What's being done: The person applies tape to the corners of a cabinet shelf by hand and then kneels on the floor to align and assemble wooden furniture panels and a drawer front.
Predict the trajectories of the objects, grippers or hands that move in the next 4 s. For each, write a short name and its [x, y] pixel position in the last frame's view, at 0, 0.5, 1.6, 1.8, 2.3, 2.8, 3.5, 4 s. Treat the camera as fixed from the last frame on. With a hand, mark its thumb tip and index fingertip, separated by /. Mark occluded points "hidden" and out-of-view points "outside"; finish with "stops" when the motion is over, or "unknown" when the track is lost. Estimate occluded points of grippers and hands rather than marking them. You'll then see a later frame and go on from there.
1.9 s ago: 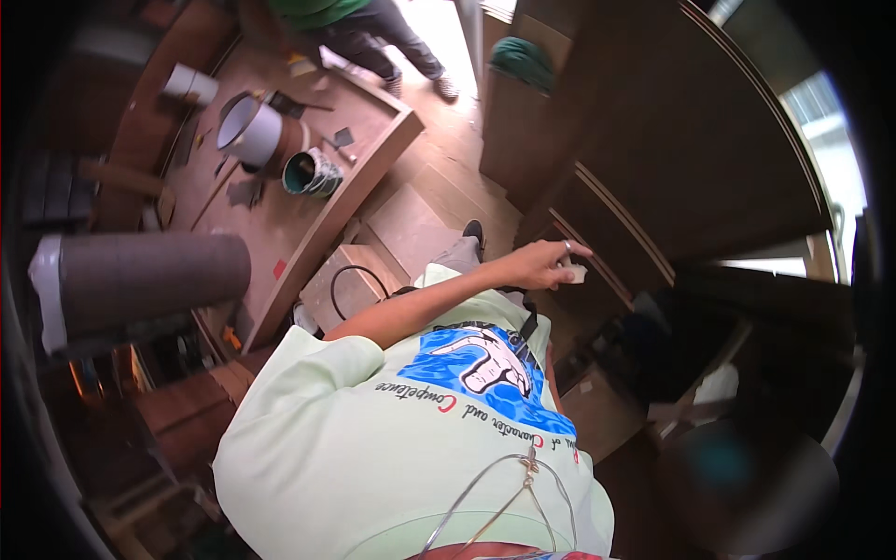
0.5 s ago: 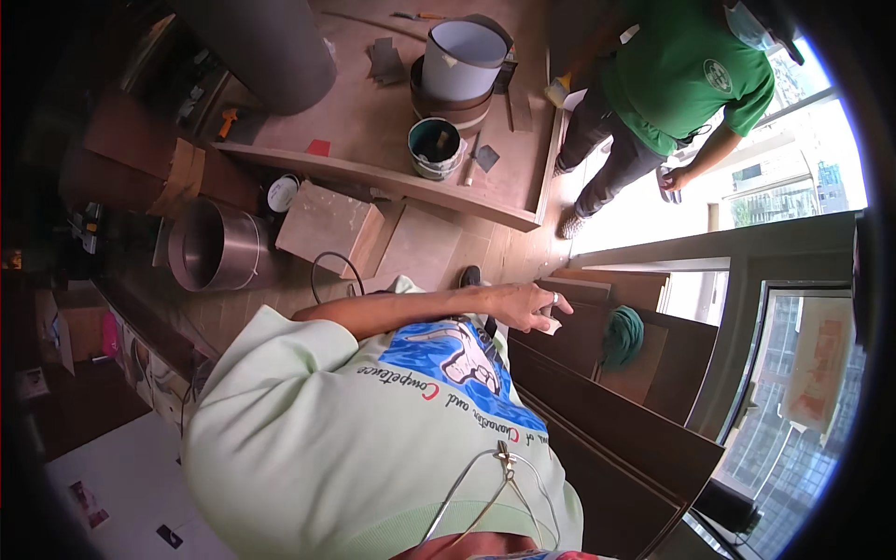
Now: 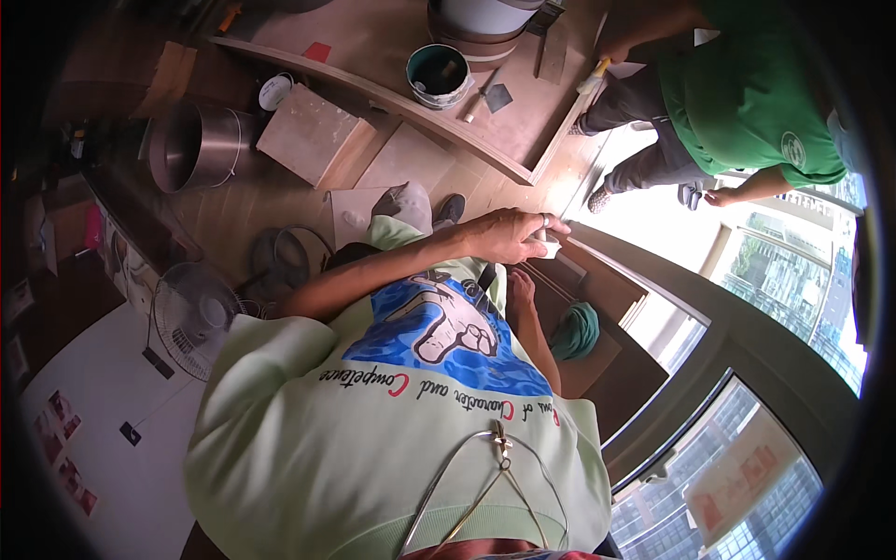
roll of masking tape: [546, 245] [490, 134] [275, 24] outside outside hidden hidden hidden
left hand: [543, 250]/[564, 230] [488, 144]/[500, 114] [270, 28]/[269, 16] outside outside unknown
right hand: [512, 270]/[511, 265] [491, 169]/[489, 168] outside outside outside outside outside outside

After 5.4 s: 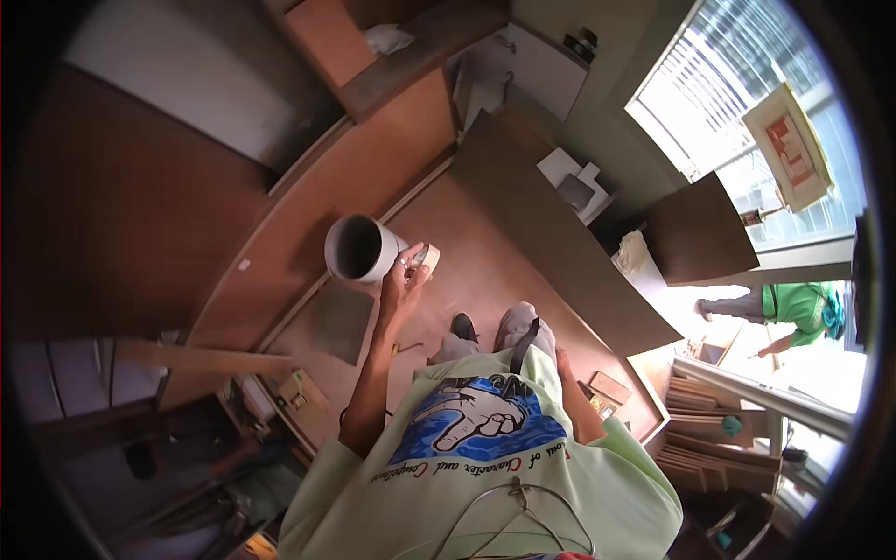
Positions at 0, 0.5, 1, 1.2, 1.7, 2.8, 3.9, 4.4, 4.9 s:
roll of masking tape: [426, 258] [436, 135] [372, 62] [369, 72] [375, 72] stops
long dark laminate sheet: [553, 238] [553, 238] [553, 238] [553, 238] [553, 238] [523, 270] [521, 306] [553, 324] [581, 348]
left hand: [428, 268]/[423, 247] [433, 139]/[429, 128] [374, 71]/[369, 64] [368, 76]/[365, 68] [376, 75]/[370, 65] [518, 260]/[516, 254] [537, 226]/[543, 222] [524, 249]/[544, 241] [513, 262]/[530, 259]
right hand: [546, 349]/[543, 350] [550, 286]/[548, 285] [583, 287]/[581, 287] [538, 282]/[537, 280] [537, 255]/[541, 253] [574, 287]/[570, 280] [556, 297]/[553, 298] [545, 291]/[544, 292] [549, 293]/[549, 292]

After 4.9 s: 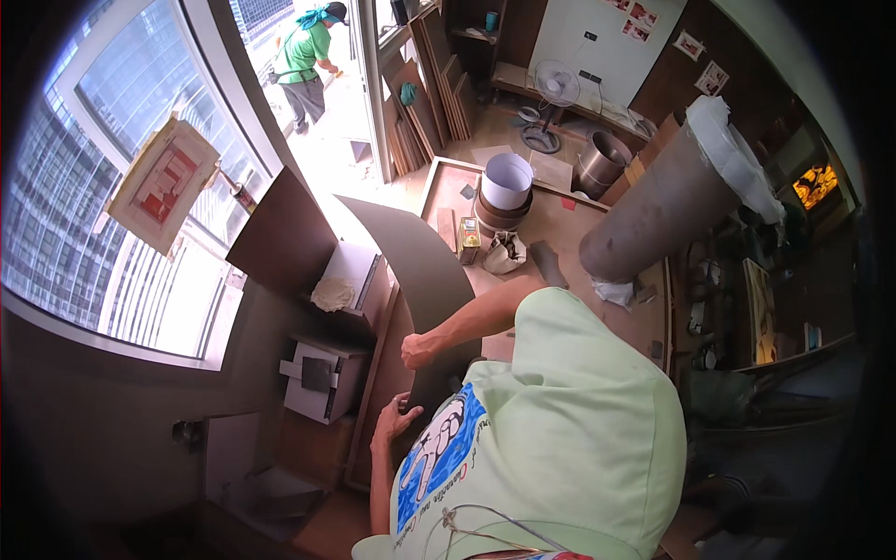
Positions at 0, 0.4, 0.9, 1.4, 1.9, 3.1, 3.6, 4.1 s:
long dark laminate sheet: [434, 287] [432, 283] [432, 289] [419, 306] [421, 309] [481, 360] [453, 378] [474, 347]
left hand: [422, 408]/[407, 393] [426, 379]/[413, 369] [430, 372]/[422, 370] [425, 387]/[412, 381] [436, 382]/[423, 378] [511, 356]/[506, 351] [493, 317]/[489, 316] [517, 322]/[510, 320]
right hand: [421, 360]/[419, 359] [419, 360]/[413, 360] [428, 360]/[421, 359] [404, 333]/[395, 326] [479, 276]/[479, 270] [483, 213]/[481, 197] [513, 249]/[489, 251] [512, 231]/[504, 240]

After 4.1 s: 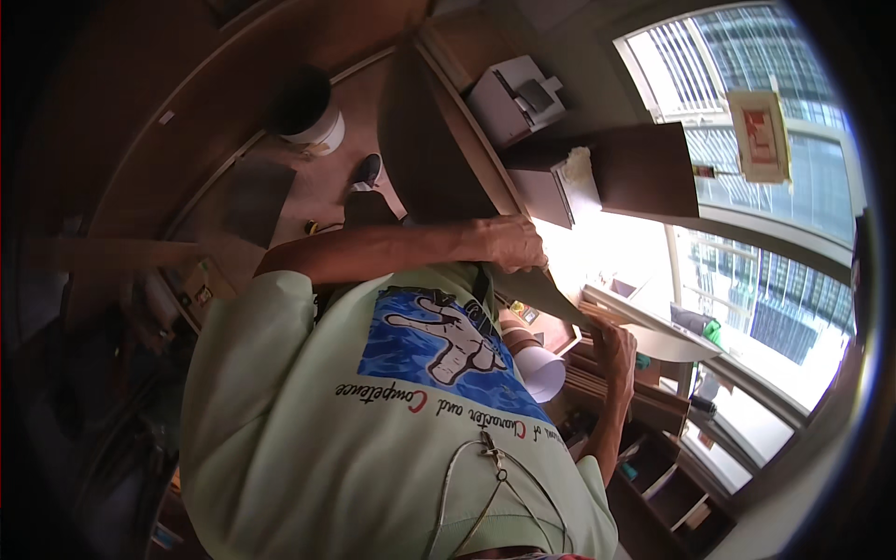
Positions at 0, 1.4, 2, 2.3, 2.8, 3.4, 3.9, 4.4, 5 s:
long dark laminate sheet: [483, 224] [577, 227] [470, 56] [319, 32] [238, 42] [233, 68] [247, 90] [242, 108] [251, 113]
left hand: [520, 270]/[526, 265] [480, 169]/[490, 167] [272, 87]/[287, 63] [175, 105]/[169, 104] [143, 124]/[138, 127] [159, 132]/[158, 128] [174, 146]/[174, 141] [174, 164]/[172, 163] [176, 178]/[173, 176]
right hand: [594, 328]/[591, 316] [725, 363]/[723, 351] [739, 153]/[734, 137] outside outside outside [313, 26]/[311, 23] [297, 59]/[299, 58] [287, 80]/[289, 78]

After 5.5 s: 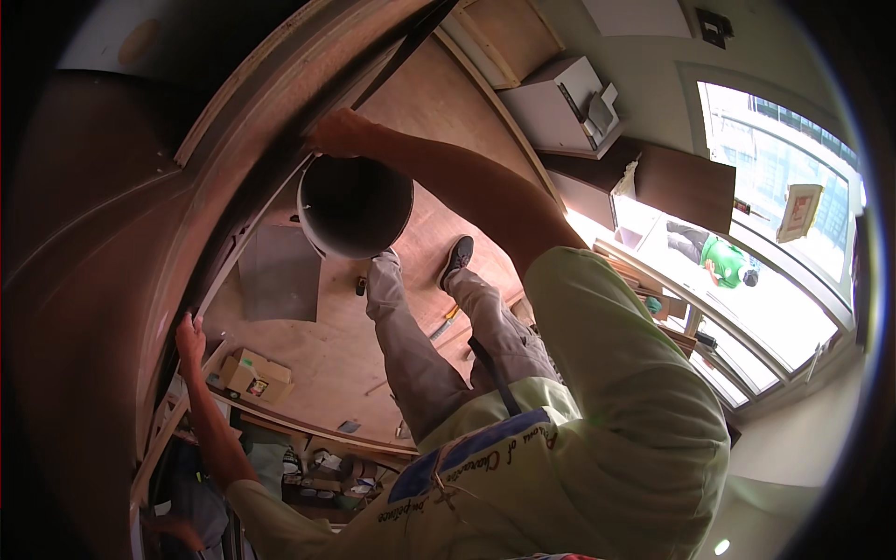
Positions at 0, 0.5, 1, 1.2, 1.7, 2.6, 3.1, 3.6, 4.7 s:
long dark laminate sheet: [270, 200] [279, 199] [280, 184] [281, 184] [271, 189] [257, 227] [351, 76] stops
left hand: [198, 316]/[190, 312] [201, 313]/[194, 310] [202, 315]/[194, 314] [202, 318]/[193, 316] [191, 308]/[182, 306] [221, 315]/[208, 305] [264, 335]/[251, 327] [347, 327]/[338, 321] [438, 278]/[428, 271]
right hand: [318, 154]/[317, 153] [319, 153]/[311, 151] [388, 90]/[384, 84] [386, 94]/[385, 84] [376, 72]/[375, 67] [441, 195]/[441, 178] [448, 272]/[447, 261] [467, 246]/[463, 235] [523, 268]/[517, 261]

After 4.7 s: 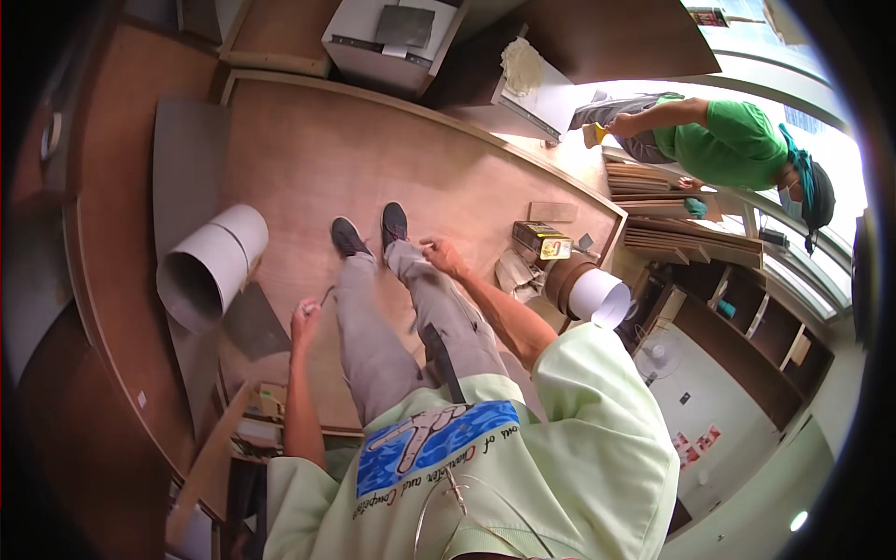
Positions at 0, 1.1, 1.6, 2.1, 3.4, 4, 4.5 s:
white drawer with metal slide: [532, 95] [532, 95] [532, 95] [532, 95] [519, 98] [490, 92] [519, 96]
left hand: [316, 303]/[312, 297] [337, 230]/[329, 228] [466, 149]/[457, 149] [442, 107]/[436, 106] [459, 102]/[448, 93] stops
right hand: [425, 249]/[423, 241] [454, 202]/[451, 199] [545, 143]/[543, 141] [533, 114]/[530, 112] [560, 104]/[546, 111] [564, 95]/[570, 91] [544, 79]/[543, 88]

